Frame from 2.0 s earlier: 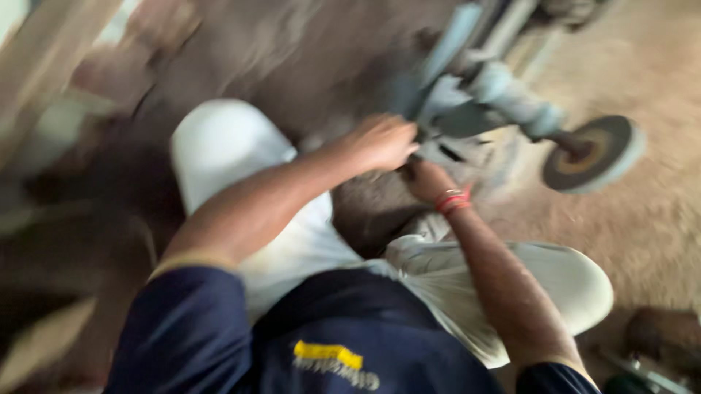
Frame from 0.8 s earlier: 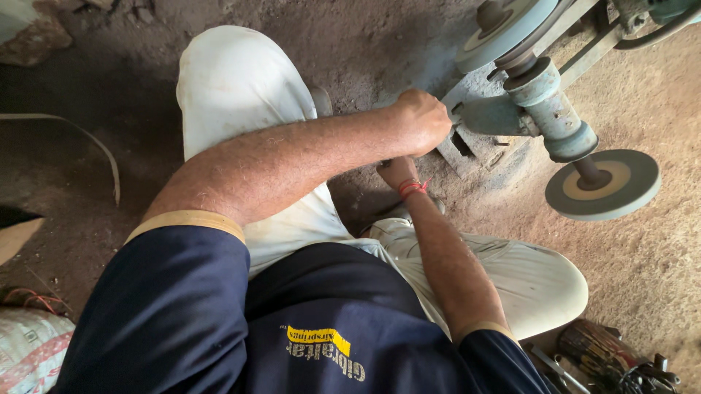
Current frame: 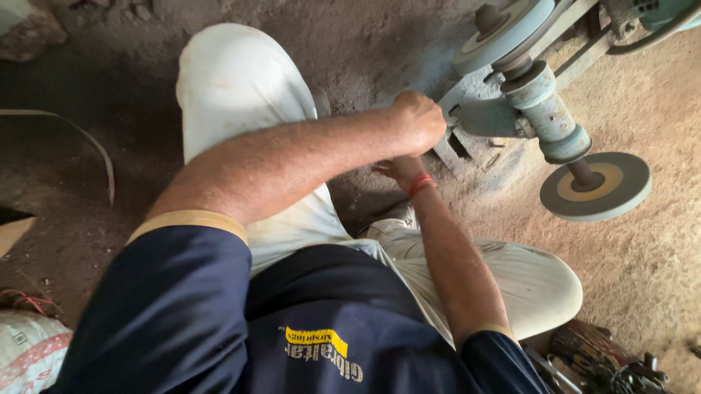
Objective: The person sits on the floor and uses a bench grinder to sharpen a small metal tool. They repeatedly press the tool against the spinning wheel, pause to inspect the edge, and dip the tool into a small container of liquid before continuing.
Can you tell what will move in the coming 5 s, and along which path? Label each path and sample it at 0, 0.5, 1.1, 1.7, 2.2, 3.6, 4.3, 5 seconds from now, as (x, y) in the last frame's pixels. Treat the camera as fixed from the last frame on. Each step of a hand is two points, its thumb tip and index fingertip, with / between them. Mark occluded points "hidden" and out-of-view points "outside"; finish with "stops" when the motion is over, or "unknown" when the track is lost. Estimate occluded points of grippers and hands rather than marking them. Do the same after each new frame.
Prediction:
dark metal tool bit with shiny tip: hidden hidden hidden (429, 96) (470, 121) hidden hidden (559, 63)
small translucent plastic cup: hidden hidden hidden hidden (362, 97) hidden hidden (408, 119)
left hand: (409, 142)/(411, 132) (446, 107)/(428, 95) (437, 44)/(434, 46) (381, 48)/(380, 48) (367, 94)/(358, 91) (404, 105)/(392, 107) (395, 126)/(398, 124) (411, 137)/(411, 132)
right hand: (379, 132)/(375, 133) (354, 118)/(364, 115) (366, 85)/(377, 85) (419, 99)/(435, 91) (454, 109)/(458, 104) (425, 106)/(426, 93) (424, 110)/(429, 97) (537, 109)/(545, 70)

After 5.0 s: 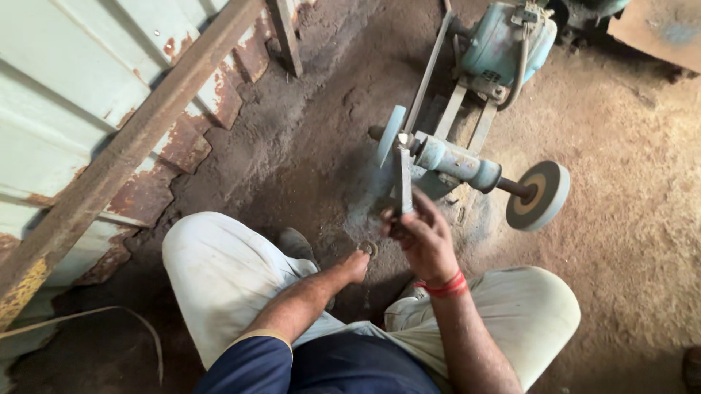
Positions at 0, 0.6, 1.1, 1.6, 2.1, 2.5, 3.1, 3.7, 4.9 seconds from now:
dark metal tool bit with shiny tip: (404, 184) (397, 202) (389, 203) (396, 222) (409, 214) (405, 212) (422, 211) (417, 200) (404, 202)
small translucent plastic cup: (367, 250) (363, 254) (359, 255) (361, 257) (372, 224) (383, 211) (392, 206) (382, 217) (373, 209)
left hand: (375, 263)/(374, 258) (369, 270)/(367, 264) (363, 274)/(363, 261) (371, 274)/(374, 263) (350, 238)/(355, 236) (360, 238)/(368, 232) (383, 231)/(379, 194) (378, 239)/(385, 192) (380, 229)/(379, 185)
right hand: (409, 216)/(400, 190) (381, 220)/(382, 223) (402, 204)/(379, 229) (408, 220)/(383, 243) (389, 222)/(405, 233) (387, 224)/(394, 223) (401, 217)/(406, 216) (401, 219)/(406, 220) (386, 211)/(392, 216)

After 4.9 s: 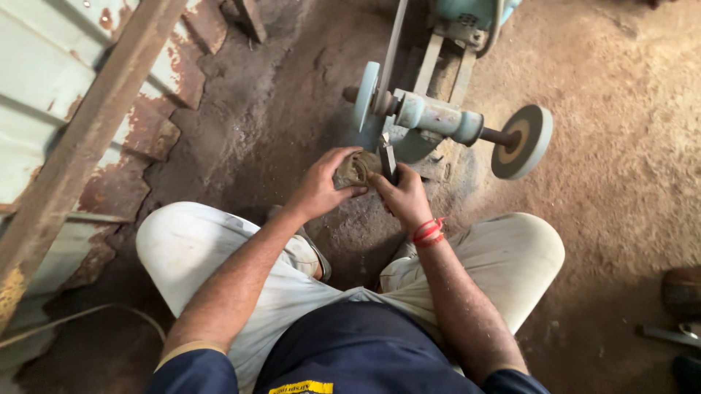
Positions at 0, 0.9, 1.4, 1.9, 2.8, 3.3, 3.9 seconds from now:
dark metal tool bit with shiny tip: (388, 162) (382, 171) (387, 187) (362, 222) outside outside outside
small translucent plastic cup: (357, 172) (355, 195) (359, 209) (345, 234) (661, 284) outside outside
left hand: (366, 191)/(360, 147) (341, 233)/(337, 215) (343, 248)/(338, 227) (328, 289)/(324, 282) (525, 207)/(511, 204) outside outside
right hand: (370, 173)/(377, 177) (372, 190)/(375, 182) (380, 208)/(383, 204) (359, 237)/(368, 230) (700, 294)/outside outside outside

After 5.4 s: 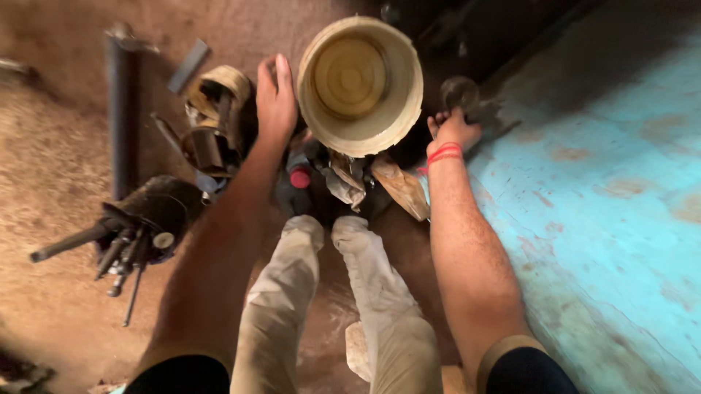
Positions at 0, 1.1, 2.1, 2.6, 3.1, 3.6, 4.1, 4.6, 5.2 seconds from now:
dark metal tool bit with shiny tip: (478, 112) (478, 80) (488, 94) (482, 96) (481, 107) (469, 108) (463, 113) (463, 105) (570, 149)
small translucent plastic cup: (460, 94) (450, 72) (468, 86) (461, 89) (462, 98) (453, 95) (450, 102) (438, 90) (507, 113)
dirty white and green plastic bucket: (358, 85) (373, 93) (386, 94) (379, 95) (380, 98) (370, 97) (368, 103) (324, 102) (318, 89)
left hand: (285, 14)/(281, 17) (349, 50)/(314, 50) (424, 40)/(367, 19) (409, 47)/(359, 30) (417, 51)/(365, 28) (388, 43)/(336, 28) (391, 55)/(337, 35) (268, 39)/(245, 28) (206, 279)/(233, 262)
right hand: (462, 83)/(466, 90) (457, 63)/(469, 54) (468, 80)/(482, 66) (460, 74)/(475, 66) (461, 86)/(470, 78) (452, 80)/(465, 76) (449, 86)/(463, 76) (439, 83)/(446, 88) (513, 106)/(538, 113)

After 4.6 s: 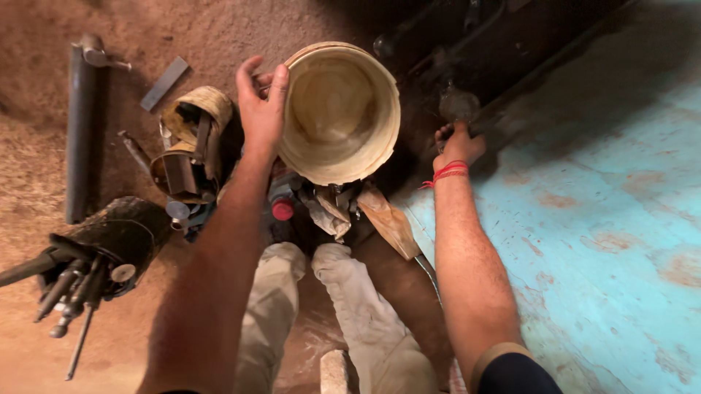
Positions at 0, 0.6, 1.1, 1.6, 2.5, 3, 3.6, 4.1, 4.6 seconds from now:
dark metal tool bit with shiny tip: (484, 124) (661, 181) (697, 206) outside outside outside outside outside outside
small translucent plastic cup: (459, 106) (592, 137) (441, 224) outside outside outside outside outside outside
dirty white and green plastic bucket: (335, 112) (320, 122) stops
left hand: (291, 38)/(261, 24) (210, 314)/(237, 290) outside outside outside outside outside outside outside
right hand: (461, 100)/(467, 105) (602, 129)/(627, 139) (497, 230)/(542, 214) outside outside outside outside outside outside

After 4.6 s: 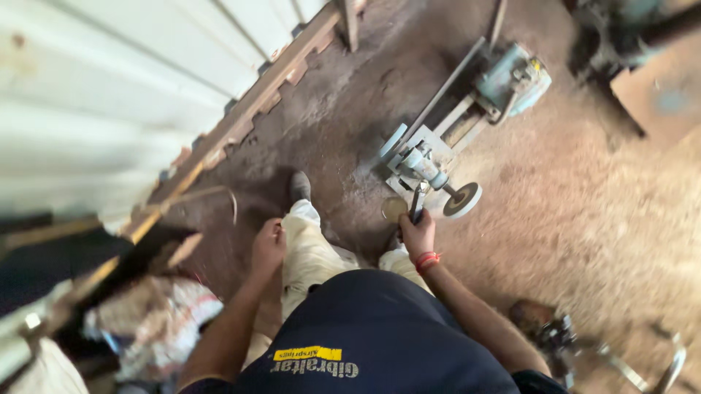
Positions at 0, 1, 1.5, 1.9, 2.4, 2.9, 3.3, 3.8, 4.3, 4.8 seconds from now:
dark metal tool bit with shiny tip: (417, 204) (369, 224) (361, 200) (356, 194) (354, 185) (357, 184) (362, 172) stops
small translucent plastic cup: (395, 209) (352, 219) (351, 204) (349, 200) (348, 191) stops
left hand: (284, 225)/(281, 217) (282, 306)/(289, 296) (318, 203)/(326, 189) (326, 184)/(328, 173) (331, 181)/(328, 173) (338, 173)/(334, 167) (363, 164)/(367, 169) (362, 164)/(364, 165) (363, 169)/(359, 166) (362, 171)/(366, 169)
right hand: (403, 213)/(406, 216) (356, 226)/(360, 227) (353, 200)/(361, 200) (352, 199)/(358, 198) (348, 189)/(354, 188) (347, 185)/(357, 186) (359, 176)/(361, 179) (360, 176)/(359, 171) (364, 175)/(356, 172) (366, 174)/(363, 171)

